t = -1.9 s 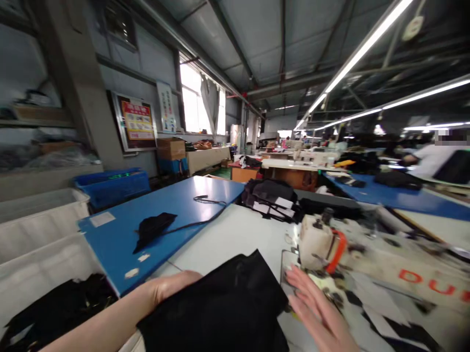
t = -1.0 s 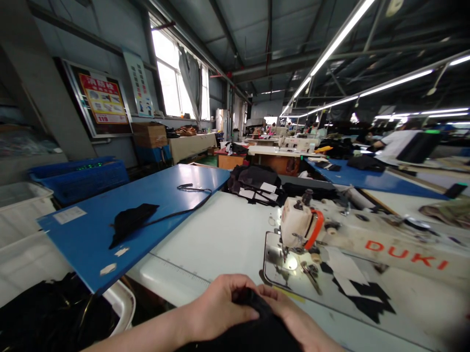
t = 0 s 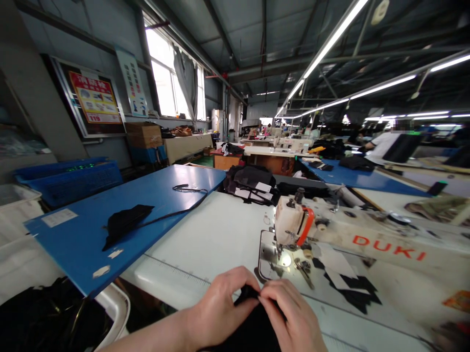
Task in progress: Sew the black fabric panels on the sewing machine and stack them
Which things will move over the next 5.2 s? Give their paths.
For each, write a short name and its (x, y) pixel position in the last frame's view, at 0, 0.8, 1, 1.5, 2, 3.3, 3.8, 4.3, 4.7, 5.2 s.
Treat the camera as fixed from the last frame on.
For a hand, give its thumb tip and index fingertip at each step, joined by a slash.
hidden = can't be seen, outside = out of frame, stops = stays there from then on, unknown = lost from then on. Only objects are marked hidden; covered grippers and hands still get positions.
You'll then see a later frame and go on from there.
black fabric panel: (248, 329) (246, 312) (241, 252) (224, 251) (233, 245) (232, 246) (233, 246) (234, 246) (236, 245) (242, 250)
white fabric label: hidden hidden hidden hidden (337, 271) (338, 260) (339, 261) (276, 272) (275, 271) (280, 271)
left hand: (252, 302)/(260, 294) (241, 286)/(245, 275) (231, 267)/(249, 266) (253, 268)/(261, 270) (256, 262)/(267, 266) (255, 263)/(267, 265) (255, 263)/(268, 264) (253, 262)/(266, 262) (257, 263)/(268, 265) (273, 276)/(279, 273)
right hand: (268, 298)/(264, 303) (263, 282)/(257, 286) (262, 266)/(255, 266) (329, 285)/(322, 285) (342, 266)/(339, 265) (354, 263)/(349, 260) (359, 265)/(354, 264) (285, 283)/(276, 281) (285, 276)/(275, 271) (280, 267)/(278, 273)

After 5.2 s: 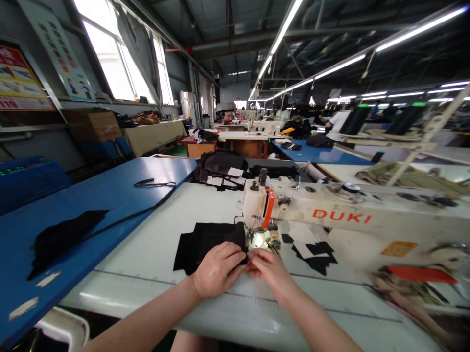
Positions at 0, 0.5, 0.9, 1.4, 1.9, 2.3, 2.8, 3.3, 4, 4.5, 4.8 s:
black fabric panel: (208, 243) (208, 244) (205, 245) (206, 242) (214, 240) stops
left hand: (241, 264)/(248, 259) (236, 255)/(244, 252) (236, 265)/(245, 253) (235, 260)/(242, 253) (243, 261)/(248, 258) (245, 261)/(250, 257) (249, 266)/(251, 258) (253, 264)/(250, 263) (247, 260)/(253, 258) stops
right hand: (248, 254)/(247, 259) (247, 252)/(250, 258) (247, 251)/(250, 257) (264, 261)/(257, 259) (260, 272)/(254, 269) (261, 273)/(255, 272) (262, 269)/(255, 267) (261, 269)/(254, 265) (261, 269)/(255, 266) (260, 265)/(252, 260) (260, 266)/(253, 261)

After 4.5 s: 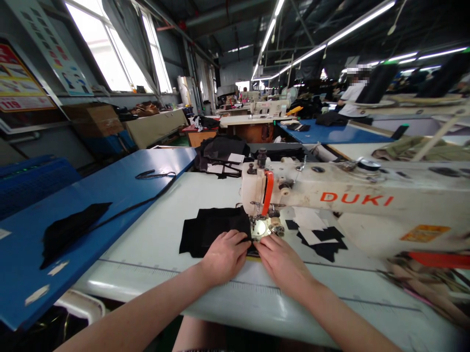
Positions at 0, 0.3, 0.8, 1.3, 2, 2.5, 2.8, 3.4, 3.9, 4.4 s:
black fabric panel: (214, 229) (214, 229) (214, 229) (217, 224) (218, 222) (219, 218) stops
left hand: (247, 250)/(253, 244) (247, 251)/(254, 245) (248, 253)/(254, 244) (249, 248)/(254, 238) (248, 243)/(254, 237) (249, 237)/(253, 232) stops
right hand: (261, 252)/(253, 248) (262, 253)/(254, 248) (260, 252)/(254, 247) (263, 246)/(257, 243) (262, 243)/(257, 243) (262, 236)/(258, 238) stops

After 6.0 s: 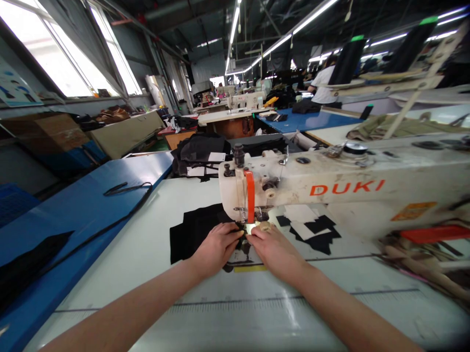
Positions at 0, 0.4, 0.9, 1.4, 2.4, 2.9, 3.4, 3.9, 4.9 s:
black fabric panel: (204, 229) (204, 229) (204, 227) (203, 226) (187, 251) (188, 261) outside outside (203, 301)
left hand: (238, 240)/(246, 234) (238, 241)/(246, 234) (237, 238)/(245, 232) (237, 233)/(244, 228) (224, 264)/(235, 254) (196, 315)/(200, 268) outside/(124, 349) outside (222, 253)/(222, 251)
right hand: (256, 243)/(251, 244) (257, 243)/(251, 244) (256, 240)/(252, 242) (256, 240)/(253, 241) (250, 259)/(240, 254) (248, 270)/(238, 271) (201, 341)/(188, 295) (187, 285)/(198, 252) (233, 261)/(227, 255)

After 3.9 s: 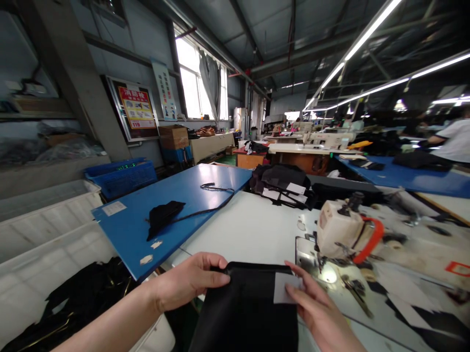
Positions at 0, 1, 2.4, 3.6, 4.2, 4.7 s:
black fabric panel: (246, 308) (292, 303) (285, 307) (285, 302) (277, 301) (284, 308)
white fabric label: hidden (430, 294) (406, 286) (327, 278) (330, 289) (337, 292)
left hand: (230, 278)/(226, 275) (309, 276)/(308, 274) (306, 281)/(305, 278) (306, 270)/(305, 267) (299, 269)/(299, 266) (309, 281)/(312, 279)
right hand: (293, 280)/(289, 262) (330, 286)/(316, 280) (434, 293)/(428, 302) (329, 300)/(321, 290) (342, 300)/(330, 286) (342, 316)/(328, 308)

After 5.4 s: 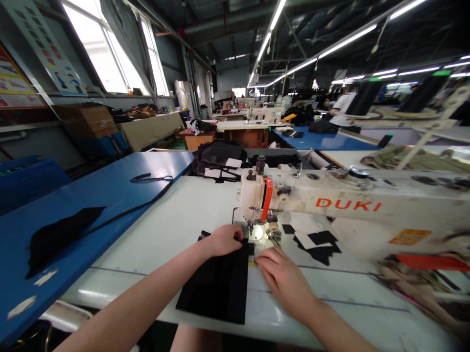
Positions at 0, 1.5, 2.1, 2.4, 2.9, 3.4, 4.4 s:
black fabric panel: (217, 280) (223, 262) (224, 256) (224, 255) (225, 249) (226, 245) (204, 275)
white fabric label: (251, 250) (252, 243) (252, 241) (252, 240) (253, 235) (253, 234) hidden
left hand: (238, 245)/(241, 243) (245, 252)/(253, 242) (245, 247)/(253, 238) (245, 246)/(253, 239) (244, 242)/(252, 236) (245, 239)/(250, 232) (160, 252)/(170, 250)
right hand: (262, 264)/(254, 264) (258, 244)/(252, 243) (258, 239)/(253, 238) (259, 243)/(255, 244) (261, 241)/(256, 243) (263, 242)/(256, 241) (237, 270)/(230, 261)

